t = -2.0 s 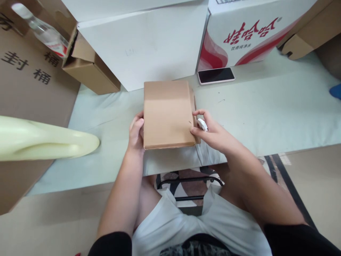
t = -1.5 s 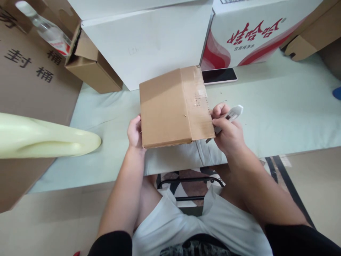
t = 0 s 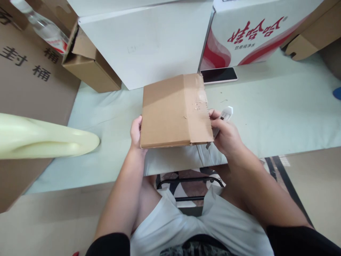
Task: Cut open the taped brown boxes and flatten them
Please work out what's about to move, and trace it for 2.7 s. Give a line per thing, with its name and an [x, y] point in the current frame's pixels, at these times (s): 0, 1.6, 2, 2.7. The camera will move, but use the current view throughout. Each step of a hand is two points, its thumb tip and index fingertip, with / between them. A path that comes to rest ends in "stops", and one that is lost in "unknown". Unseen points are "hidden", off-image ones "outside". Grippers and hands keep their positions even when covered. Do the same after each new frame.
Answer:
white utility knife: [220, 125] [204, 124] [214, 128] [217, 129]
left hand: [140, 114]/[150, 117] [147, 121]/[149, 114] [146, 131]/[143, 109] [137, 121]/[143, 106]
right hand: [207, 126]/[207, 119] [198, 130]/[197, 130] [209, 132]/[205, 123] [202, 122]/[203, 125]

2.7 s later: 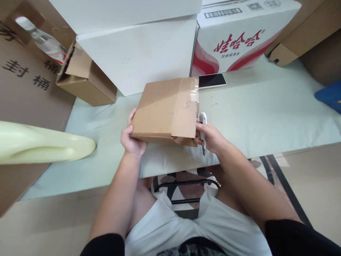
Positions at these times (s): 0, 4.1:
white utility knife: [204, 132] [217, 120]
left hand: [130, 126]/[136, 112] [131, 121]/[150, 120]
right hand: [189, 125]/[192, 129] [209, 108]/[211, 111]

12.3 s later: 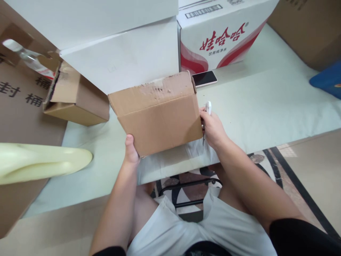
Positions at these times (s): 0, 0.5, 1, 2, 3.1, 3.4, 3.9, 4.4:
brown cardboard box: [158, 114] [158, 113] [158, 114] [158, 114] [145, 96] [155, 94] [156, 90] [161, 91]
white utility knife: [206, 120] [207, 120] [206, 120] [206, 120] [196, 128] [195, 130] [198, 127] [201, 125]
left hand: [122, 135]/[137, 125] [123, 134]/[137, 124] [122, 134]/[137, 125] [123, 134]/[137, 125] [120, 129]/[138, 121] [129, 133]/[145, 123] [133, 138]/[147, 124] [137, 138]/[146, 125]
right hand: [197, 114]/[200, 117] [197, 114]/[200, 117] [197, 114]/[200, 117] [196, 113]/[200, 117] [181, 120]/[181, 118] [178, 122]/[178, 119] [184, 118]/[185, 113] unknown

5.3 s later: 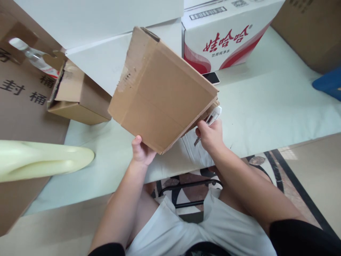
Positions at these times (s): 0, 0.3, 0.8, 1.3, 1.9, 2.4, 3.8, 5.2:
brown cardboard box: [161, 91] [159, 94] [160, 94] [162, 95] [166, 100] [167, 102] [168, 102] [164, 98]
white utility knife: [208, 124] [208, 124] [208, 124] [207, 124] [204, 125] stops
left hand: [137, 135]/[147, 123] [133, 132]/[147, 124] [134, 132]/[147, 124] [134, 131]/[148, 124] [137, 128]/[151, 121] [138, 127]/[151, 122] [137, 127]/[151, 123] [143, 130]/[154, 125]
right hand: [195, 121]/[201, 124] [193, 112]/[196, 106] [195, 111]/[197, 110] [195, 111]/[199, 112] [194, 113]/[197, 118] [194, 113]/[195, 117] [194, 115]/[195, 119] [193, 116]/[200, 119]

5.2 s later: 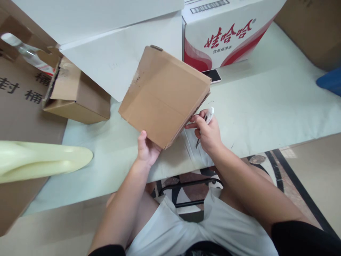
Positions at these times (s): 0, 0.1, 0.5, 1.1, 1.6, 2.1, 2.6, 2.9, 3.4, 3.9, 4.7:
brown cardboard box: [164, 97] [161, 94] [150, 85] [149, 87] [147, 86] [153, 85] [164, 83] [163, 101] [160, 112] [164, 113] [164, 112]
white utility knife: [206, 125] [205, 126] [197, 128] [188, 132] [190, 132] [195, 128] [201, 126] [203, 130] [219, 120] [215, 115] [208, 128]
left hand: [142, 129]/[153, 124] [144, 130]/[154, 124] [146, 134]/[152, 121] [127, 129]/[153, 119] [127, 131]/[150, 116] [144, 139]/[152, 123] [147, 142]/[157, 125] [121, 132]/[132, 122] [121, 134]/[135, 127] [141, 134]/[143, 138] [142, 135]/[143, 140]
right hand: [193, 115]/[200, 118] [191, 116]/[197, 119] [180, 124]/[183, 123] [173, 138]/[168, 128] [180, 134]/[173, 122] [180, 129]/[185, 111] [186, 124]/[194, 104] [191, 118]/[187, 115] [201, 110]/[198, 110] [224, 100]/[200, 112] [191, 126]/[193, 128]

